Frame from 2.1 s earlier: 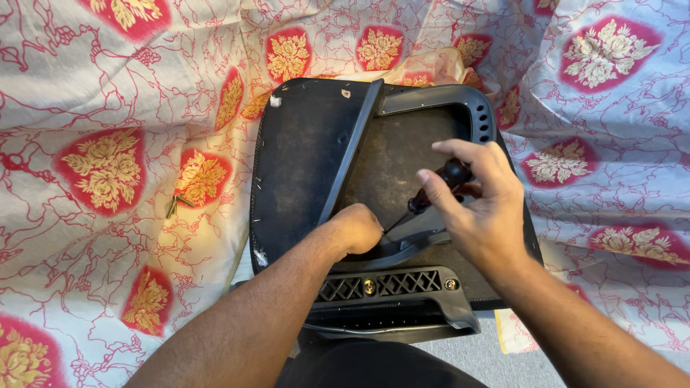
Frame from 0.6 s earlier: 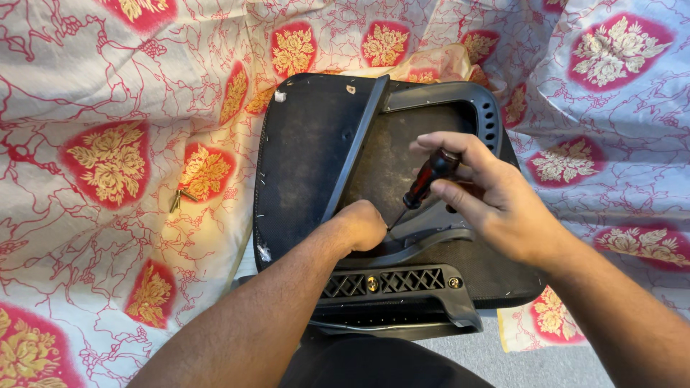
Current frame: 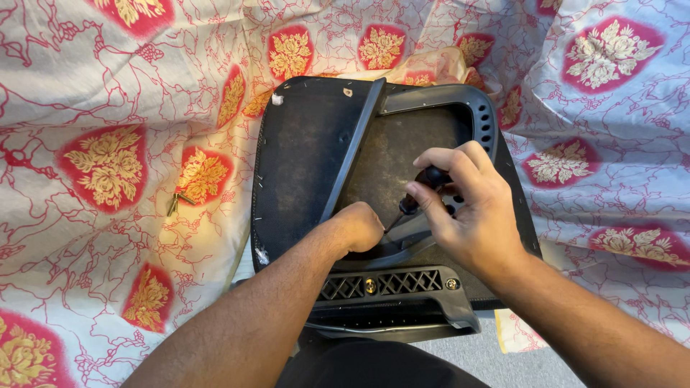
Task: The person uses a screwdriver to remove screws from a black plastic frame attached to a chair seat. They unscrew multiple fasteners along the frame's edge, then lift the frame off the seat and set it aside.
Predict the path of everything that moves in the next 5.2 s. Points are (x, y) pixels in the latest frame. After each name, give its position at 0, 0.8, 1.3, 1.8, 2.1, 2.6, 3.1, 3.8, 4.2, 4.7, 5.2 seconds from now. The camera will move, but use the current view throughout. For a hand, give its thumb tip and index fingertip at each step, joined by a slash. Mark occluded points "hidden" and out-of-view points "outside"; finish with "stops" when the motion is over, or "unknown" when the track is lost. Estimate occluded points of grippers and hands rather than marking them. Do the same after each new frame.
red and black screwdriver: (416, 194) (412, 195) (413, 190) (420, 191) (418, 200) (416, 192) (433, 196) (489, 266) (487, 257) (487, 249) (482, 248)
black plastic armrest frame: (354, 149) (355, 149) (353, 147) (354, 147) (354, 148) (355, 148) (356, 150) (368, 160) (370, 160) (365, 161) (360, 162)
left hand: (374, 232)/(377, 238) (374, 231)/(378, 237) (372, 228)/(379, 231) (372, 227)/(381, 231) (374, 232)/(382, 235) (377, 232)/(379, 237) (372, 232)/(387, 232) (402, 232)/(412, 210) (267, 168)/(267, 162) (184, 197)/(171, 186) (180, 194)/(166, 187)
right hand: (410, 191)/(421, 164) (418, 208)/(400, 161) (421, 196)/(402, 146) (439, 198)/(419, 147) (425, 206)/(425, 178) (422, 197)/(417, 166) (444, 187)/(448, 155) (463, 229)/(495, 212) (461, 222)/(484, 201) (462, 224)/(480, 206) (457, 224)/(476, 205)

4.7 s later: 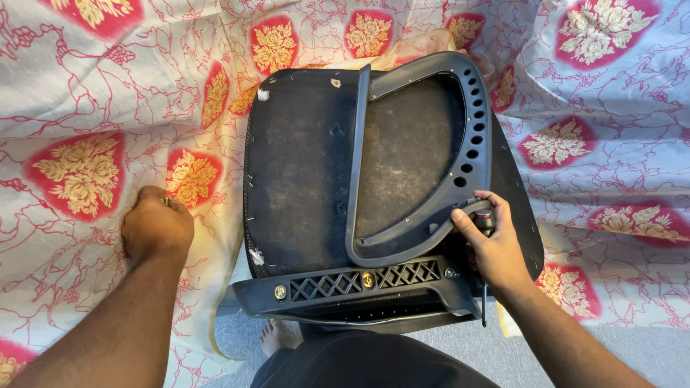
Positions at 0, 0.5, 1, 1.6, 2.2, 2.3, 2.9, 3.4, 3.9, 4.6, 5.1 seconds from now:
red and black screwdriver: (485, 239) (480, 238) (481, 241) (495, 239) (503, 194) (504, 193) (503, 193) (494, 195) (502, 192) (499, 204) (511, 207)
left hand: (175, 204)/(161, 195) (171, 201)/(156, 196) (170, 203)/(155, 200) (261, 152)/(254, 152) (377, 211)/(384, 205) (376, 210)/(384, 204) (378, 207)/(385, 200) (373, 205)/(379, 197) (372, 209)/(378, 197) (375, 227)/(376, 221) (365, 241)/(372, 239)
right hand: (458, 216)/(476, 195) (454, 216)/(472, 195) (454, 218)/(472, 195) (464, 221)/(485, 196) (568, 176)/(567, 161) (571, 175)/(568, 161) (559, 171)/(573, 156) (543, 189)/(563, 152) (549, 187)/(568, 151) (539, 198)/(563, 165) (553, 200)/(578, 167)

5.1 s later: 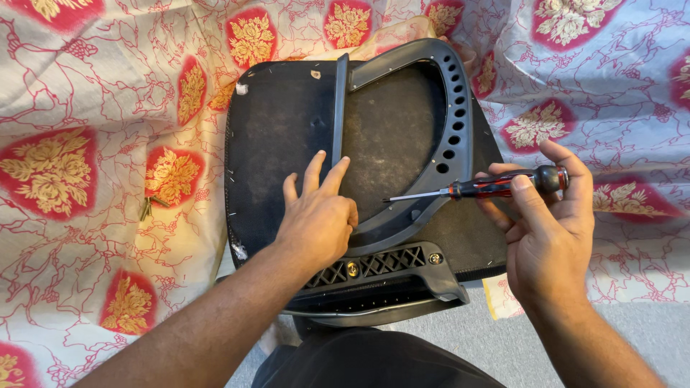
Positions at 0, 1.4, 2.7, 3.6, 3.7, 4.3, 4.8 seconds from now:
red and black screwdriver: (485, 188) (487, 187) (488, 188) (485, 189) (484, 189) (430, 191) (435, 194)
left hand: (345, 232)/(352, 229) (340, 246)/(343, 235) (335, 237)/(337, 225) (344, 233)/(344, 222) (347, 233)/(346, 223) (340, 227)/(319, 216) (340, 205)/(338, 208)
right hand: (525, 178)/(547, 144) (527, 179)/(552, 145) (528, 180)/(552, 147) (525, 182)/(549, 147) (523, 182)/(547, 145) (443, 195)/(456, 156) (449, 193)/(467, 156)

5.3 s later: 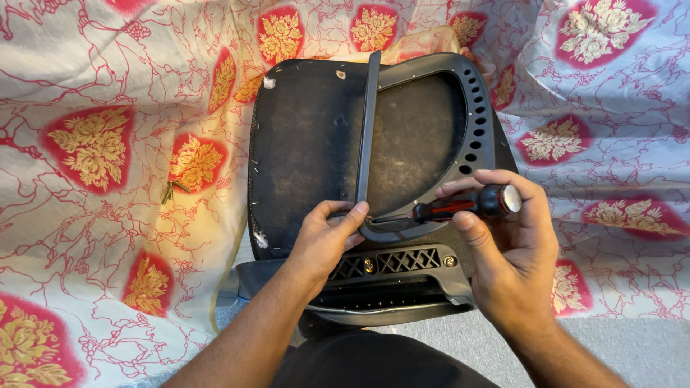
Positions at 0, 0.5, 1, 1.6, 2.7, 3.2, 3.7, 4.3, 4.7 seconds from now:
red and black screwdriver: (451, 207) (442, 210) (423, 196) (407, 172) (395, 168) (378, 180) (388, 165) (380, 178) (387, 170)
right hand: (459, 214)/(481, 176) (450, 220)/(472, 180) (440, 213)/(454, 148) (400, 177)/(409, 123) (414, 173)/(385, 116) (375, 197)/(345, 161) (398, 162)/(369, 113) (377, 194)/(352, 152) (388, 159)/(370, 126)

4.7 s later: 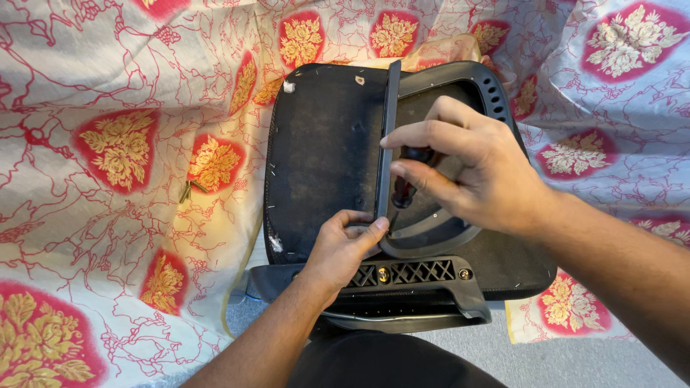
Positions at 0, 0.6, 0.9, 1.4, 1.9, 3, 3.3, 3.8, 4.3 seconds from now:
red and black screwdriver: (406, 181) (398, 191) (403, 190) (403, 189) (402, 187) (392, 186) (380, 183) (378, 191) (378, 192)
black plastic armrest frame: (386, 151) (384, 147) (385, 140) (385, 139) (385, 145) (386, 129) (386, 132) (387, 142) (385, 143)
right hand: (408, 170)/(391, 138) (411, 200)/(379, 168) (430, 188)/(394, 157) (422, 191)/(385, 159) (395, 205)/(370, 168) (409, 198)/(362, 153) (378, 194)/(350, 163) (372, 209)/(349, 172) (382, 209)/(359, 174)

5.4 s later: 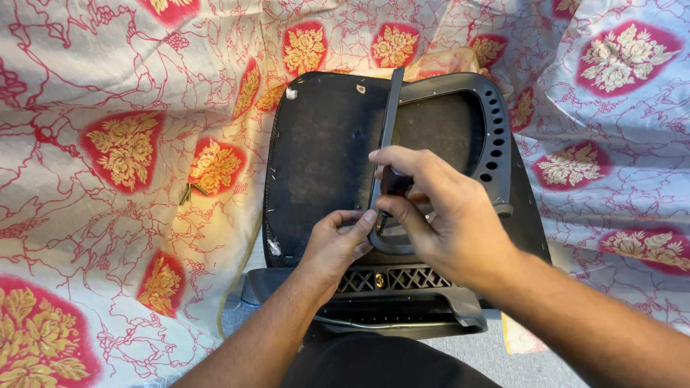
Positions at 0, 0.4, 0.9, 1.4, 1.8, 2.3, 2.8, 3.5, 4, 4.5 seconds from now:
red and black screwdriver: (392, 188) (397, 184) (395, 188) (402, 183) (441, 181) (571, 273) (505, 299) (469, 310) (488, 362) (482, 362)
black plastic armrest frame: (385, 142) (386, 143) (386, 147) (384, 151) (385, 149) (380, 151) (300, 116) (186, 71) (146, 69) (234, 130)
left hand: (370, 212)/(368, 218) (369, 211)/(368, 217) (370, 214)/(379, 220) (368, 217)/(380, 225) (374, 212)/(382, 222) (384, 210)/(376, 214) (299, 203)/(292, 193) (160, 153)/(101, 103) (136, 149)/(76, 111) (195, 213)/(163, 149)
right hand: (385, 204)/(378, 157) (395, 199)/(385, 152) (404, 206)/(388, 158) (395, 194)/(402, 149) (433, 189)/(457, 132) (559, 221)/(567, 199) (468, 270)/(466, 257) (432, 297)/(443, 280) (468, 318)/(472, 325) (469, 313)/(467, 319)

